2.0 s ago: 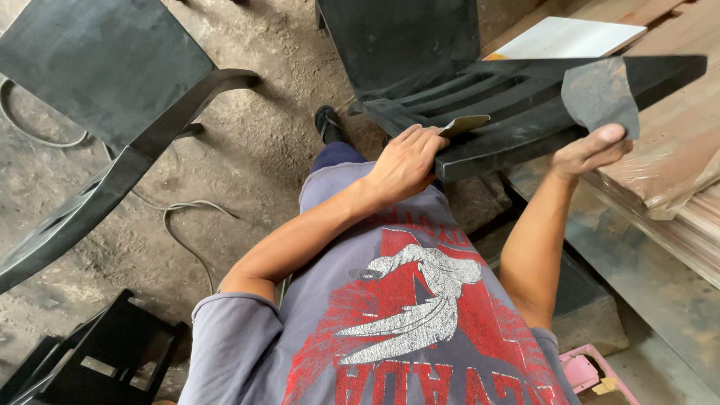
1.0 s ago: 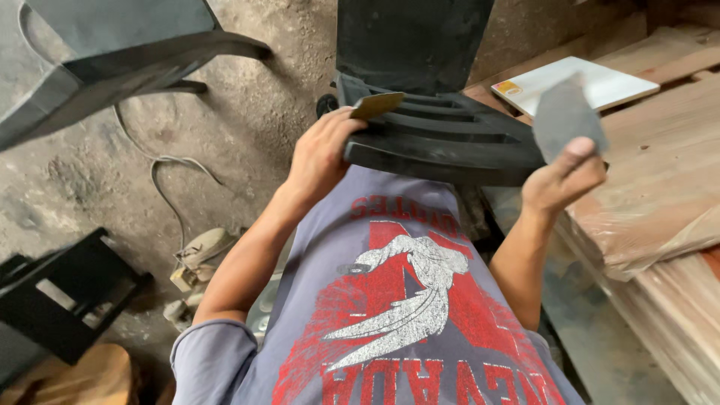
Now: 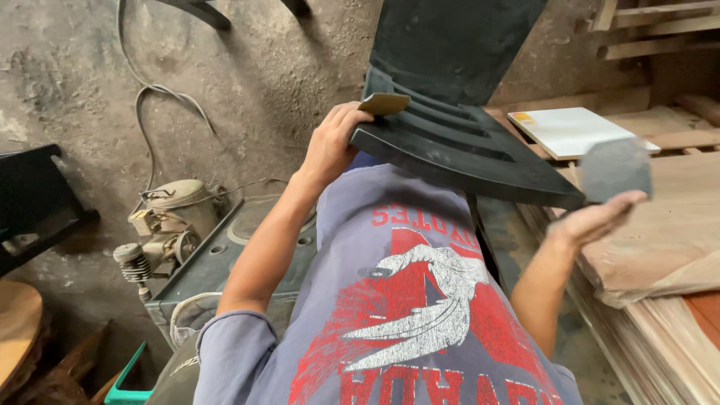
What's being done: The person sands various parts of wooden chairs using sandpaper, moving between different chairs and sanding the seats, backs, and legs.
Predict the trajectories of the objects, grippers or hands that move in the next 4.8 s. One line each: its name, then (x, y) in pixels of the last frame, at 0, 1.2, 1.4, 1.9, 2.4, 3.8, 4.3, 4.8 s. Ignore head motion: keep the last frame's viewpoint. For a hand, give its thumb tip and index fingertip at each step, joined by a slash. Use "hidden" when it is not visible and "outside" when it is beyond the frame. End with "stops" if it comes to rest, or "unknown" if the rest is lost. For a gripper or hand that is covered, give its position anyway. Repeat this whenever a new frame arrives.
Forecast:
black slat-back wooden chair: (444, 107) (448, 82) (461, 79) (472, 83) (448, 91) (411, 70) (397, 67) (397, 67)
gray sandpaper sheet: (615, 171) (631, 73) (625, 78) (670, 70) (492, 134) (603, 54) (609, 50) (594, 64)
yellow-backed sandpaper piece: (384, 104) (391, 103) (391, 101) (388, 97) (393, 101) (431, 96) (438, 92) (437, 99)
left hand: (361, 139)/(369, 117) (372, 141)/(378, 122) (379, 138)/(384, 117) (390, 146)/(389, 119) (391, 147)/(383, 119) (415, 126)/(416, 124) (431, 121)/(441, 112) (435, 129)/(441, 117)
right hand: (643, 195)/(639, 178) (694, 81)/(664, 58) (688, 76)/(646, 64) (716, 75)/(675, 84) (490, 170)/(481, 152) (573, 90)/(608, 52) (582, 79)/(618, 37) (576, 77)/(577, 47)

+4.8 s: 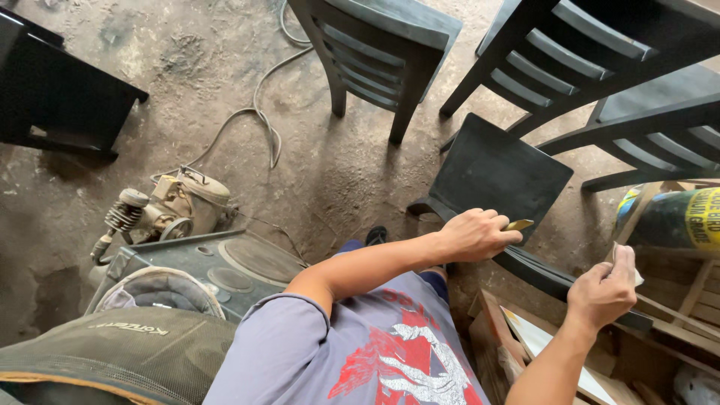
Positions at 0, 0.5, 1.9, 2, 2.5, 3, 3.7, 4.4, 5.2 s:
gray sandpaper sheet: (626, 266) (632, 264) (645, 266) stops
left hand: (505, 246)/(515, 239) (502, 246)/(514, 247) (502, 237)/(532, 227) (502, 237)/(530, 227) (500, 240)/(518, 234) stops
right hand: (611, 268)/(617, 249) (615, 266)/(632, 250) (626, 274)/(645, 258) (628, 273)/(646, 257) (625, 272)/(639, 255) stops

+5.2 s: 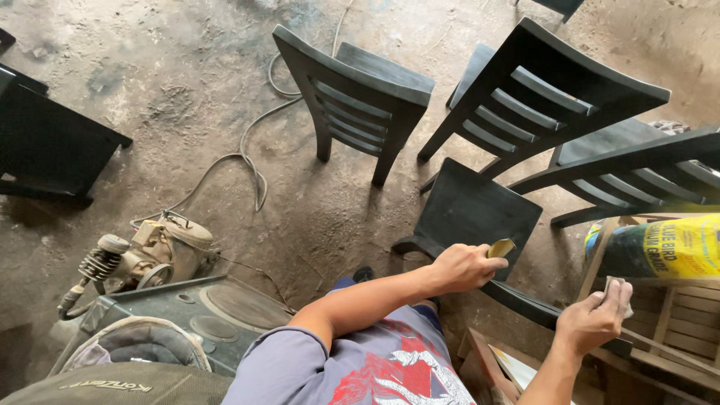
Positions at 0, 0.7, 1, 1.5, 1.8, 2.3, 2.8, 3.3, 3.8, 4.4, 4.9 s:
gray sandpaper sheet: (614, 291) (614, 288) (615, 290) (617, 299) (610, 288) (596, 285) (554, 279) (570, 280) (576, 284) (578, 286) (625, 302)
yellow-backed sandpaper piece: (501, 249) (501, 247) (501, 246) (506, 249) (489, 236) (501, 238) (538, 272) (566, 271) (562, 274) (562, 277) (609, 293)
left hand: (493, 272)/(503, 264) (493, 270)/(504, 263) (492, 270)/(504, 262) (494, 271)/(510, 262) (489, 262)/(501, 252) (496, 253)/(506, 217) (525, 281)/(556, 270) (578, 304)/(609, 295) outside outside (631, 347)/(624, 267)
right hand: (602, 297)/(610, 283) (600, 299)/(607, 282) (598, 299)/(607, 282) (598, 308)/(602, 290) (607, 299)/(616, 286) (607, 295)/(654, 288) (548, 290)/(549, 258) (572, 282)/(573, 273) (580, 291)/(588, 285) (581, 292)/(587, 286) (629, 316)/(630, 306)

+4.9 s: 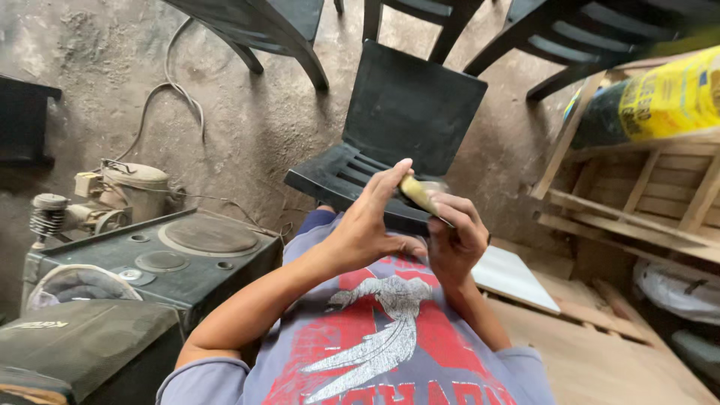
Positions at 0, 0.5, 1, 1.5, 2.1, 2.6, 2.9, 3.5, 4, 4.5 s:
black slat-back wooden chair: (399, 146) (399, 146) (391, 165) (410, 170) (499, 193) (505, 196) (508, 194) (509, 184) stops
black slat-back wooden chair: (259, 25) (259, 25) (259, 25) (259, 25) (259, 25) (259, 25) (259, 25) (259, 25) (259, 25) outside
gray sandpaper sheet: (433, 200) (318, 167) hidden hidden hidden hidden hidden (250, 166) (137, 110) hidden
yellow-backed sandpaper piece: (416, 194) (306, 137) hidden hidden hidden hidden (401, 176) (248, 147) (131, 90) hidden
left hand: (421, 251)/(407, 164) (311, 134)/(317, 128) (306, 150)/(319, 178) (338, 160)/(354, 170) (459, 190)/(464, 202) (464, 195)/(460, 212) (415, 181)/(407, 169) (254, 144)/(259, 134) (119, 73)/(131, 73) outside
right hand: (434, 216)/(438, 204) (355, 220)/(373, 182) (498, 243)/(482, 220) (570, 242)/(528, 225) (704, 308)/(660, 285) (692, 311)/(684, 279) (636, 294)/(631, 251) (428, 158)/(479, 166) outside outside

